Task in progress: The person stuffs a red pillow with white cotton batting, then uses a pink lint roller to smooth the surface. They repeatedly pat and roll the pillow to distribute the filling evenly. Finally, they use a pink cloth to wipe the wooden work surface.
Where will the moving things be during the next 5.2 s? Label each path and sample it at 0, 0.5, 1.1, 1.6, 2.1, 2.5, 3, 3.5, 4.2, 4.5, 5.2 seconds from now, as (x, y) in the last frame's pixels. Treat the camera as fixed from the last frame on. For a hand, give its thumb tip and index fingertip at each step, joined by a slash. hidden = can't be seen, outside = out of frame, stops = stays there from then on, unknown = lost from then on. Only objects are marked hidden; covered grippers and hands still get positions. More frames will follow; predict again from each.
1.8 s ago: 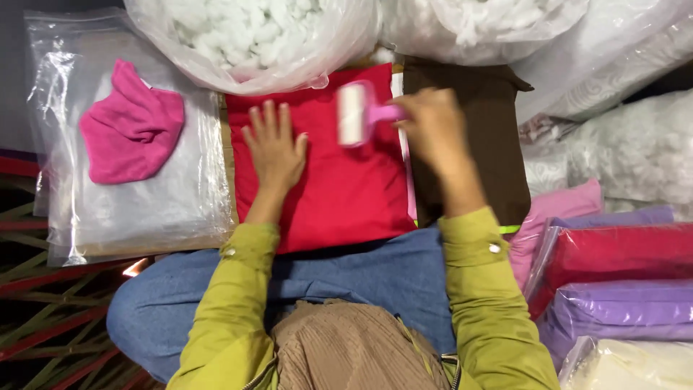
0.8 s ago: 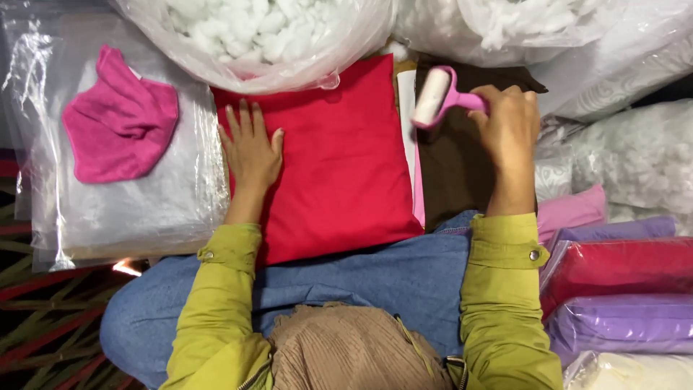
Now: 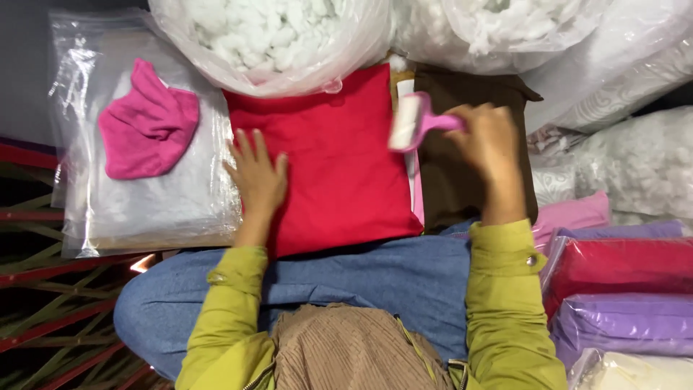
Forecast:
red pillow: (323, 165) (314, 155) (315, 150) (331, 166) (329, 164) (327, 155) (323, 155) (326, 167) (324, 164) (316, 147) (307, 158)
pink lint roller: (420, 122) (349, 163) (436, 147) (382, 102) (374, 108) (380, 147) (425, 174) (370, 165) (385, 107) (420, 89) (423, 167)
left hand: (285, 157)/(258, 133) (312, 171)/(294, 145) (307, 171)/(287, 137) (306, 140)/(286, 116) (319, 150)/(312, 124) (299, 140)/(285, 119) (287, 180)/(268, 158) (320, 190)/(307, 161) (297, 141)/(271, 108) (295, 110)/(281, 86) (310, 191)/(293, 167)
right hand: (453, 139)/(451, 120) (382, 169)/(374, 152) (463, 159)/(461, 140) (409, 121)/(410, 99) (402, 120)/(403, 103) (409, 153)/(407, 136) (452, 183)/(449, 168) (401, 171)/(398, 156) (414, 116)/(412, 98) (445, 100)/(448, 84) (447, 180)/(445, 161)

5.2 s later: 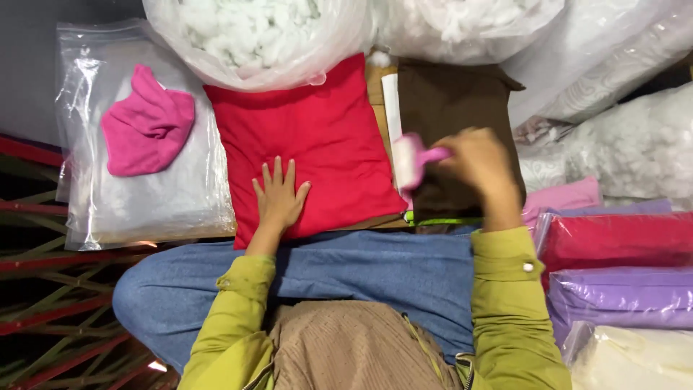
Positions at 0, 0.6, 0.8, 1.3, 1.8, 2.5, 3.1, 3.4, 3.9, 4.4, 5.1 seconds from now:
red pillow: (305, 152) (315, 145) (320, 147) (367, 208) (319, 173) (316, 149) (314, 149) (315, 144) (317, 156) (326, 151) (318, 135)
pink lint roller: (419, 158) (442, 121) (442, 121) (442, 121) (442, 121) (442, 121) (428, 109) (381, 168) (396, 141) (362, 87) (356, 154)
left hand: (309, 184)/(292, 162) (343, 164)/(346, 155) (353, 139)/(379, 98) (310, 110)/(312, 103) (233, 112)/(240, 69) (316, 163)/(298, 137) (297, 157)/(277, 134) (298, 188)/(282, 162) (311, 182)/(294, 150) (312, 136)/(297, 106) (304, 148)/(291, 121)
right hand: (442, 168)/(439, 150) (375, 174)/(386, 141) (371, 148)/(371, 154) (528, 182)/(524, 176) (413, 89)/(414, 51) (332, 149)/(336, 125) (428, 145)/(443, 135) (406, 175)/(402, 159) (421, 147)/(416, 133) (388, 103)/(382, 83) (385, 166)/(378, 148)

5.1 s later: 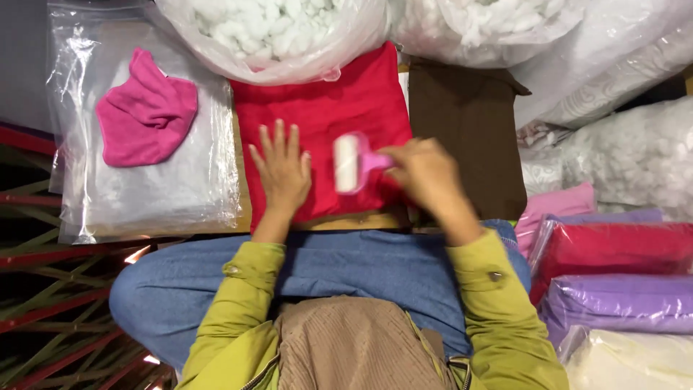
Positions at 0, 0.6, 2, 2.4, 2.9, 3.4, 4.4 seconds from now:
red pillow: (323, 141) (305, 146) (332, 147) (320, 146) (313, 158) (324, 164) (321, 145)
pink lint roller: (363, 163) (421, 153) (376, 141) (381, 184) (425, 161) (357, 129) (407, 136)
left hand: (308, 153)/(296, 126) (308, 187)/(291, 157) (305, 160)/(295, 136) (294, 182)/(277, 158) (311, 215)/(295, 181) (273, 137)/(252, 114) (285, 162)/(267, 139)
right hand: (391, 175)/(385, 157) (441, 162)/(438, 146) (396, 145)/(394, 129) (403, 187)/(395, 173) (449, 173)/(447, 156) (383, 138)/(377, 122) (427, 139)/(423, 125)

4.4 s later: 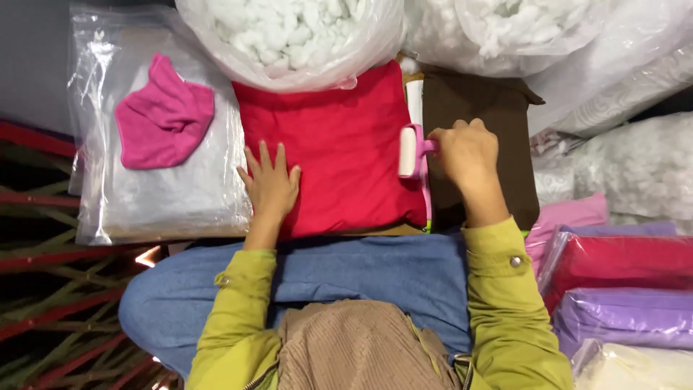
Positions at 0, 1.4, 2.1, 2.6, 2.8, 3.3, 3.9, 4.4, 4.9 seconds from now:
red pillow: (334, 154) (333, 165) (331, 164) (333, 168) (334, 169) (331, 162) (341, 170) (337, 170) (343, 161)
pink lint roller: (419, 148) (363, 132) (348, 155) (411, 196) (373, 211) (344, 167) (404, 124) (359, 146) (348, 210)
left hand: (297, 169)/(281, 146) (301, 146)/(286, 125) (302, 145)/(292, 126) (311, 205)/(299, 180) (304, 206)/(285, 177) (288, 172)/(275, 150) (262, 134)/(249, 114) (289, 166)/(275, 144) (309, 203)/(298, 178)
right hand: (439, 153)/(436, 139) (385, 136)/(380, 122) (371, 163)/(366, 148) (434, 194)/(433, 188) (400, 221)/(391, 205) (367, 168)/(360, 157) (427, 130)/(427, 113) (385, 162)/(384, 147) (369, 208)/(362, 200)

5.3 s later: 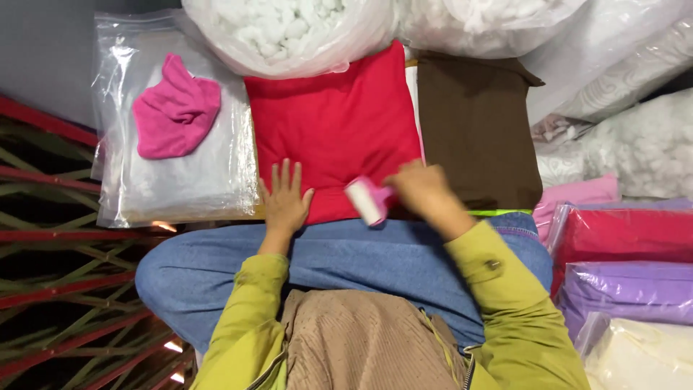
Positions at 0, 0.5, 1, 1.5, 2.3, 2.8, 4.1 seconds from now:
red pillow: (336, 139) (340, 141) (339, 149) (345, 155) (340, 136) (336, 135) (343, 152)
pink lint roller: (376, 197) (403, 144) (382, 104) (334, 108) (353, 168) (405, 182) (400, 78)
left hand: (312, 190)/(298, 164) (290, 175)/(274, 156) (277, 137)/(258, 116) (308, 119)/(298, 101) (319, 174)/(308, 149) (305, 185)/(290, 163) (268, 106)/(257, 108)
right hand: (395, 188)/(391, 188) (422, 139)/(421, 137) (407, 115)/(402, 100) (357, 110)/(349, 95) (375, 174)/(370, 159) (427, 183)/(419, 172) (430, 85)/(426, 71)

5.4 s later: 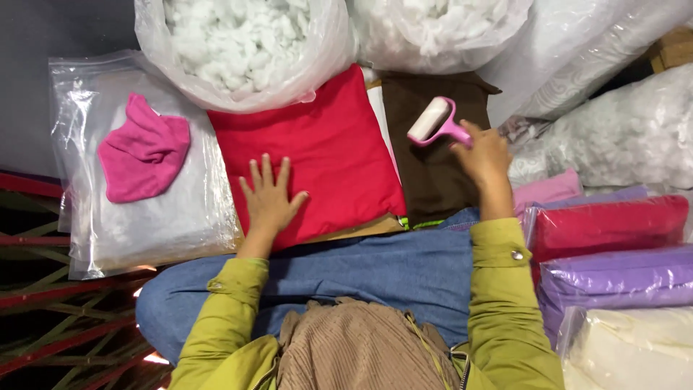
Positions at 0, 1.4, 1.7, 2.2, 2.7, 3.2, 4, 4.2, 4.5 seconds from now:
red pillow: (310, 163) (353, 150) (313, 186) (309, 189) (314, 195) (309, 190) (310, 179) (312, 167) (316, 181)
pink lint roller: (444, 126) hidden (440, 143) stops
left hand: (305, 193)/(286, 159) (326, 113)/(279, 55) (319, 178)/(304, 149) (309, 181)/(292, 156) (310, 186)/(291, 164) (321, 176)/(306, 149) (318, 162)/(314, 146) (305, 166)/(285, 143) (301, 178)/(297, 164)
right hand: (454, 150)/(463, 125) (409, 137)/(399, 109) (342, 169)/(354, 138) (331, 173)/(337, 147) (339, 182)/(345, 157) (334, 175)/(340, 149) (344, 166)/(349, 145) (349, 163)/(360, 135) (355, 173)/(344, 159)

